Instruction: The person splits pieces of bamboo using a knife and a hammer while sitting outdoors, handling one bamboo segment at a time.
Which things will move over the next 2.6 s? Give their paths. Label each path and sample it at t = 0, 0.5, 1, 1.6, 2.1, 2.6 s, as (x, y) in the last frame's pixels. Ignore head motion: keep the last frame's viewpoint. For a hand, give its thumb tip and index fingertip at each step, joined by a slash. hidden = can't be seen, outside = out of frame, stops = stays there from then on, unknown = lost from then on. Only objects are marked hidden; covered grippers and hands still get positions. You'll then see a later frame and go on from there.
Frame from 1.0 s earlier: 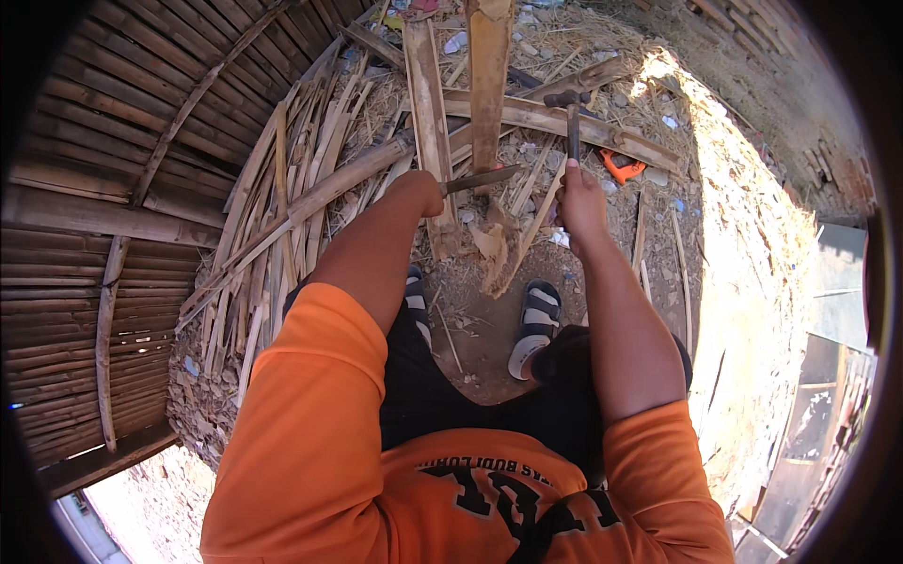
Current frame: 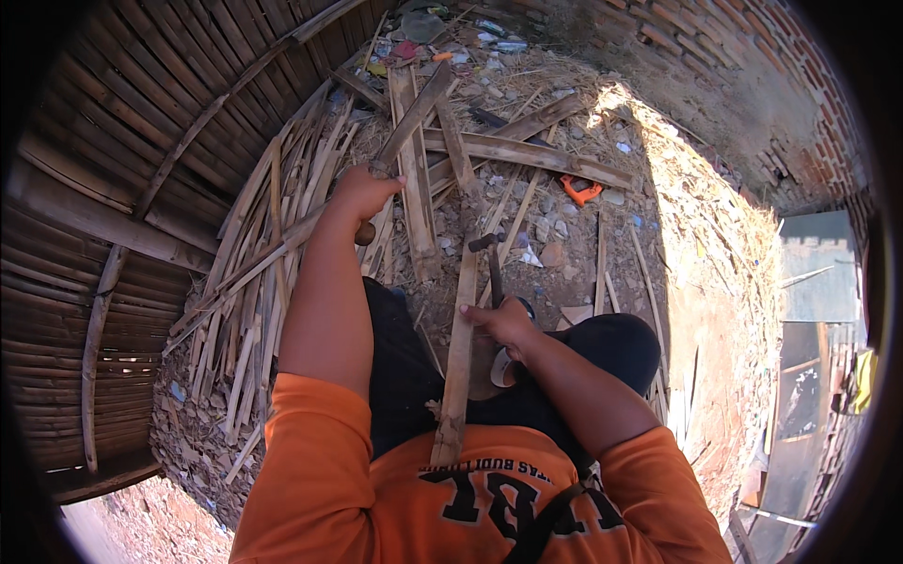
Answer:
large knife with wooden handle: (405, 130) (393, 130) (377, 124) (355, 101) (341, 98) (386, 89)
dark metal hammer: (494, 268) (565, 241) (737, 128) (581, 161) (492, 172) (496, 180)
long split bamboo slat: (460, 338) (517, 313) (714, 182) (593, 240) stops
flat split bamboo slat: (454, 144) (454, 144) (454, 144) (454, 144) (451, 133) (431, 112)
left hand: (405, 180)/(384, 189) (394, 178)/(378, 185) (384, 176)/(371, 180) (366, 152)/(353, 162) (355, 151)/(343, 162) (409, 147)/(387, 147)
right hand: (465, 311)/(480, 316) (527, 281)/(534, 277) (712, 181)/(721, 177) (561, 196)/(572, 199) (465, 195)/(475, 198) (454, 234)/(475, 230)

